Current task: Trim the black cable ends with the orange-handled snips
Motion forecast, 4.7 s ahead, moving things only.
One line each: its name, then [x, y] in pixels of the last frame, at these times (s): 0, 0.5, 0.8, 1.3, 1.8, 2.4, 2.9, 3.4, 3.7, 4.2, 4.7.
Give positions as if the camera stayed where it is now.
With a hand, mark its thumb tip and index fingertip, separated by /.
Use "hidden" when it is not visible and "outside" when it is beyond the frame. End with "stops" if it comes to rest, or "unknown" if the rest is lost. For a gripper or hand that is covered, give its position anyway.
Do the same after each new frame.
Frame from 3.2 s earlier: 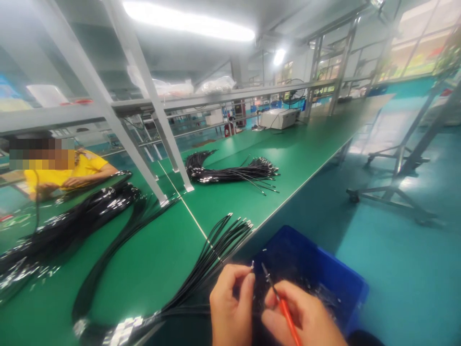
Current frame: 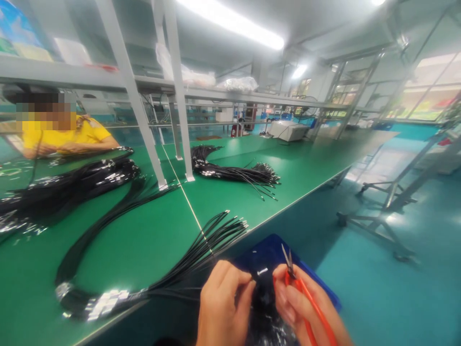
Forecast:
orange-handled snips: [304, 296] [310, 296] [313, 296] [318, 295] [321, 288] [287, 293] [278, 293] [275, 296] [280, 294] [276, 291] [273, 285]
black cable: hidden hidden hidden hidden [207, 273] [199, 293] [199, 296] [191, 294] [193, 294] [181, 293] [188, 294]
left hand: [249, 279]/[256, 289] [247, 278]/[246, 288] [246, 279]/[245, 288] [252, 294]/[255, 304] [251, 255]/[252, 255] [255, 282]/[253, 290] [251, 275]/[251, 282] [247, 265]/[247, 278] [252, 265]/[244, 278] [237, 266]/[243, 266] [249, 280]/[242, 288]

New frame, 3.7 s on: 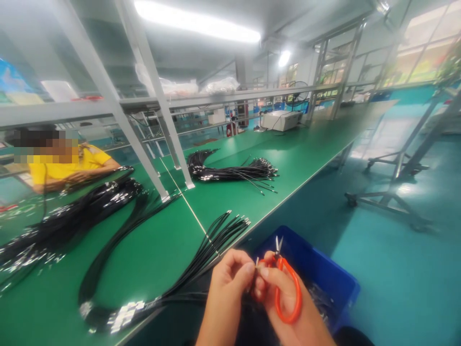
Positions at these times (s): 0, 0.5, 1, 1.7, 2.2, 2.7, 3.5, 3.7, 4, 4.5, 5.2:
orange-handled snips: [285, 284] [281, 281] [278, 276] [272, 288] [279, 294] [275, 295] [268, 297] [268, 302] [270, 303] [271, 298] [286, 279]
black cable: [202, 295] [191, 296] [199, 296] [197, 297] [193, 296] [194, 295] [198, 294] [197, 296] [199, 298] [202, 295] [204, 293]
left hand: [255, 260]/[250, 274] [243, 263]/[248, 262] [255, 275]/[251, 283] [254, 270]/[249, 281] [247, 266]/[243, 275] [245, 265]/[244, 269] [248, 265]/[248, 269] [246, 264]/[248, 267] [248, 266]/[251, 271] [249, 267]/[254, 272] [255, 270]/[257, 277]
right hand: [262, 266]/[264, 261] [259, 261]/[262, 257] [254, 251]/[262, 249] [251, 262]/[254, 262] [263, 270]/[263, 269] unknown

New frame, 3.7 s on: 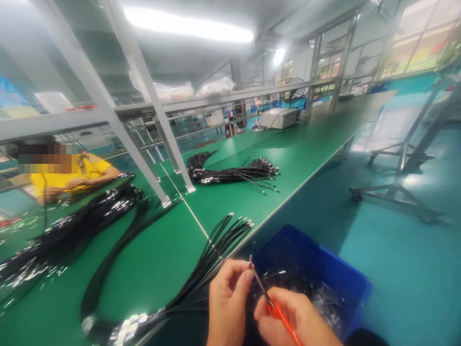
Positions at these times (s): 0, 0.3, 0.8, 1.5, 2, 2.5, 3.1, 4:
orange-handled snips: [277, 309] [278, 310] [280, 304] [293, 284] [291, 282] [276, 303] [273, 303] [281, 298]
left hand: [251, 269]/[253, 271] [253, 271]/[257, 276] [255, 272]/[260, 277] [260, 275]/[264, 282] [259, 275]/[262, 283] [247, 269]/[251, 272] [251, 272]/[255, 278] [251, 273]/[253, 276]
right hand: [250, 317]/[261, 320] [249, 306]/[262, 317] [250, 299]/[266, 317] [265, 258]/[273, 251] [266, 259]/[272, 256] [254, 308]/[256, 310] [251, 304]/[255, 308] [255, 297]/[262, 297]

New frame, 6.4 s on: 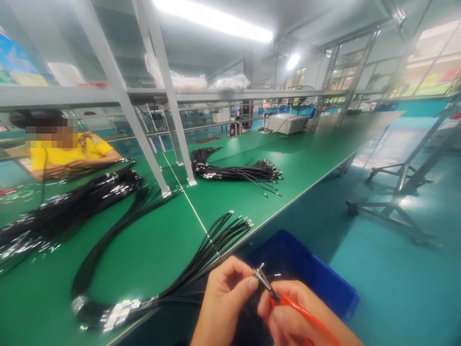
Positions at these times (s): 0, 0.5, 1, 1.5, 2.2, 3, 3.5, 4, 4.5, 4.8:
orange-handled snips: hidden [282, 313] [278, 282] [275, 282] [277, 283] [279, 305] [279, 306] [286, 310] [280, 306] [293, 288]
black cable: [197, 297] [196, 298] [197, 296] [193, 297] [199, 298] [186, 298] stops
left hand: [260, 278]/[252, 282] [255, 277]/[250, 282] [258, 279]/[252, 286] [256, 274]/[252, 285] [263, 279]/[254, 286] [249, 273]/[244, 285] [249, 272]/[244, 284] [254, 276]/[250, 279] [255, 276]/[250, 278] [255, 284]/[246, 283]

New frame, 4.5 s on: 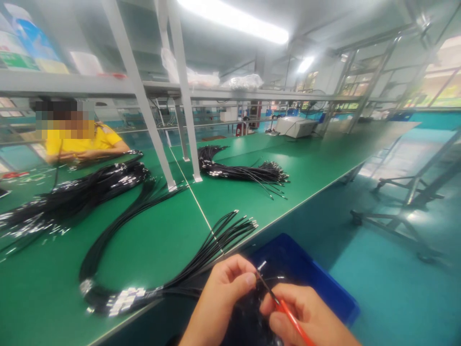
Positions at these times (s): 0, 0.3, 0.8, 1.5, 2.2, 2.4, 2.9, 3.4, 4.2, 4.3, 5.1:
orange-handled snips: [284, 309] [298, 292] [274, 283] [297, 281] [345, 274] [338, 275] [311, 270] [311, 286] [299, 295] [300, 296] [289, 297]
black cable: hidden hidden hidden hidden hidden hidden [212, 284] [205, 280] [204, 289] stops
left hand: [259, 276]/[254, 278] [260, 284]/[250, 283] [260, 286]/[251, 293] [262, 284]/[254, 288] [231, 264]/[235, 265] [209, 255]/[213, 257] [255, 263]/[251, 252] [253, 266]/[260, 269] [261, 282]/[263, 290] [261, 283]/[263, 291] [265, 271]/[261, 277]
right hand: [268, 315]/[268, 322] [273, 283]/[272, 267] [256, 280]/[257, 258] [281, 264]/[278, 252] [314, 250]/[315, 241] [310, 251]/[309, 245] [286, 253]/[289, 242] [286, 264]/[292, 259] [274, 268]/[281, 258] [273, 268]/[281, 260] [266, 267]/[272, 266]

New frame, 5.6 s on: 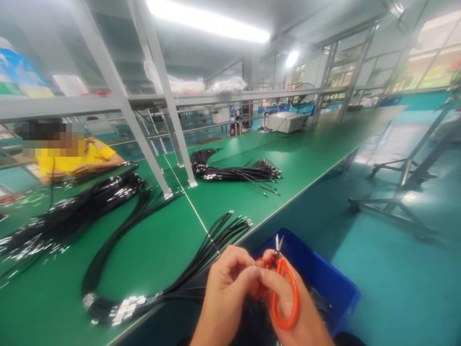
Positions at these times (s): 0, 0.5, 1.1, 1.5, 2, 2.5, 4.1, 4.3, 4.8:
orange-handled snips: [282, 286] [285, 285] [281, 286] [283, 281] [280, 280] [280, 278] hidden [251, 301] [257, 300]
black cable: [199, 291] [197, 290] [199, 289] [199, 288] [185, 291] [191, 293] stops
left hand: [261, 266]/[257, 276] [255, 264]/[252, 277] [256, 259]/[253, 270] [246, 258]/[246, 264] [232, 258]/[242, 255] [248, 269]/[245, 276] [237, 266]/[237, 269] [241, 269]/[239, 272] [245, 266]/[243, 269]
right hand: [258, 266]/[266, 263] [262, 265]/[265, 260] [258, 270]/[266, 262] [260, 263]/[265, 256] [259, 261]/[263, 253] [258, 255]/[262, 247] unknown

